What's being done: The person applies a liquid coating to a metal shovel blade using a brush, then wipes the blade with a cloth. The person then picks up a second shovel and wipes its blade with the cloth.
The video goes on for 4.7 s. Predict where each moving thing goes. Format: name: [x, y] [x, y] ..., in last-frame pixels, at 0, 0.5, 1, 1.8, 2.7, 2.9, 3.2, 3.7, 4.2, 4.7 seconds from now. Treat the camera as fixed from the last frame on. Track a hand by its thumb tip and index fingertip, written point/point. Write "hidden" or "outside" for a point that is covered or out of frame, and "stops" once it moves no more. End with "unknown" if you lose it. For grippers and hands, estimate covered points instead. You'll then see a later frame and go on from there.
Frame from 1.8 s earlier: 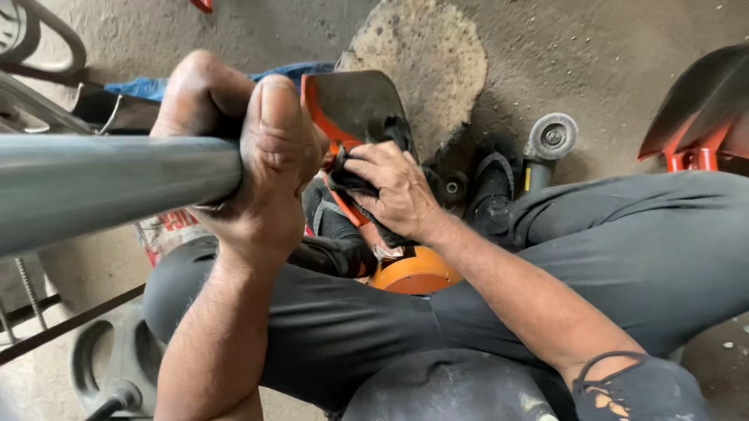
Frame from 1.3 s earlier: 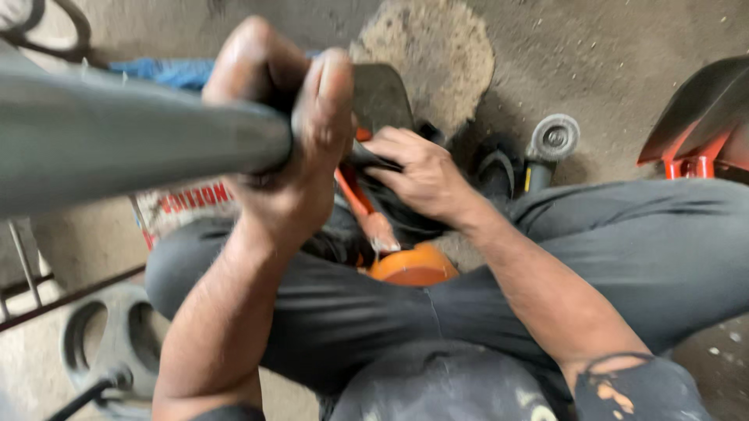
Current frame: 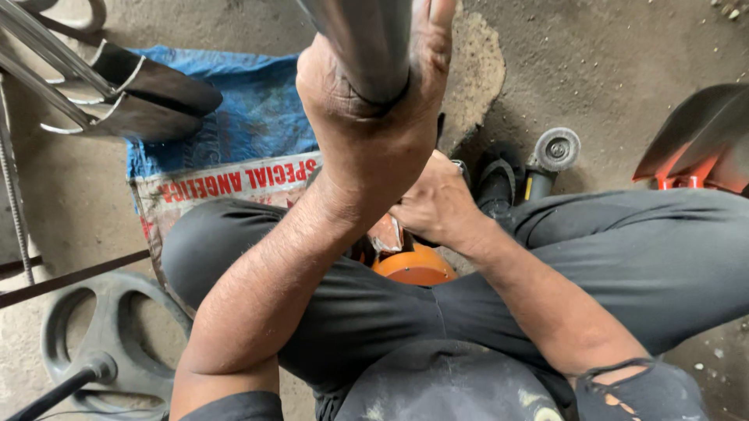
orange and steel shovel with grey shaft: [377, 72] [376, 71] [437, 109] [426, 109] [444, 106] [419, 101] [412, 96] [402, 79] [418, 74] [425, 76]
black cloth rag: [438, 138] [472, 149] [477, 139] [401, 66] [378, 139] [410, 149] [391, 131] [404, 127] [414, 122] [410, 112]
left hand: [445, 14]/[433, 48] [447, 14]/[431, 61] [429, 23]/[383, 52] outside/[360, 40] outside/[359, 37] outside/[319, 8] outside/[312, 23] outside/[293, 14] outside/[310, 23] outside/[337, 50]
right hand: [376, 205]/[376, 185] [409, 188]/[408, 170] [491, 81]/[494, 73] outside [376, 106]/[386, 90] [426, 103]/[435, 95] [364, 125]/[357, 101] [369, 126]/[370, 103] [372, 98]/[381, 88] [409, 45]/[422, 42]

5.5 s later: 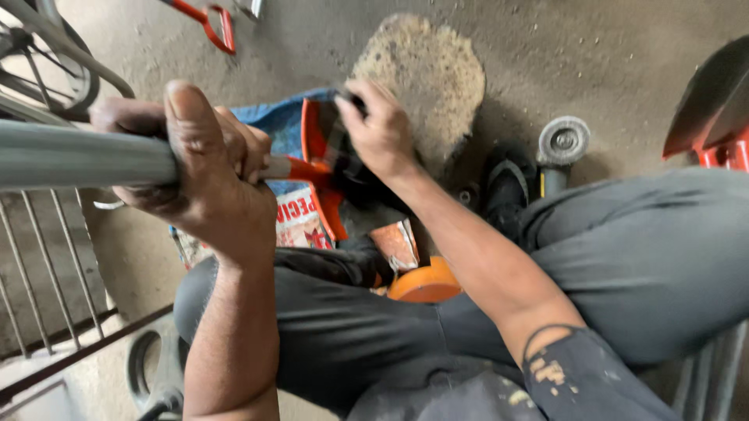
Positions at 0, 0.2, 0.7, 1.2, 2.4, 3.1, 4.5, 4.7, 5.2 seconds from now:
orange and steel shovel with grey shaft: [293, 168] [295, 187] [304, 171] [300, 180] [293, 185] [278, 204] [230, 205] [206, 212] [199, 231]
black cloth rag: [360, 170] [359, 147] [355, 162] [397, 194] [400, 165] [388, 175] [391, 233] [424, 217] [417, 169]
left hand: [182, 102]/[180, 137] [193, 117]/[179, 143] [229, 119]/[218, 149] [236, 131]/[215, 158] [203, 195]/[173, 203] [152, 189]/[161, 206] [51, 260]/[128, 272] [6, 292]/[94, 301] outside/[58, 319]
right hand: [345, 112]/[354, 103] [327, 107]/[333, 98] [337, 112]/[344, 105] [378, 148]/[381, 140] [400, 130]/[404, 120] [385, 113]/[393, 112] [387, 193]/[398, 188] [438, 152]/[443, 158] [376, 135]/[401, 131]

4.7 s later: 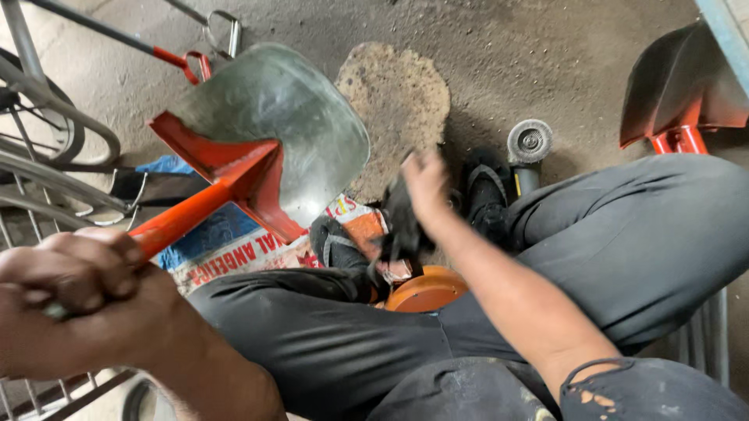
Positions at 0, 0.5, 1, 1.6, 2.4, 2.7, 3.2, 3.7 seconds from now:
orange and steel shovel with grey shaft: [187, 214] [181, 235] [213, 226] [202, 234] [196, 236] [199, 236] [235, 239] [244, 243]
black cloth rag: [404, 220] [388, 166] [332, 234] [434, 194] [333, 264] [352, 193] [365, 153] [305, 137]
left hand: outside/[78, 306] outside/[42, 329] [50, 244]/[86, 250] [19, 238]/[56, 256] [28, 234]/[66, 261] [62, 239]/[87, 259] [120, 249]/[126, 271] [158, 272]/[167, 289]
right hand: [409, 156]/[415, 162] [346, 137]/[369, 132] [272, 234]/[287, 223] [429, 135]/[441, 137] [333, 244]/[311, 230] [352, 193]/[354, 191] [351, 95]/[360, 99] [269, 123]/[266, 108]

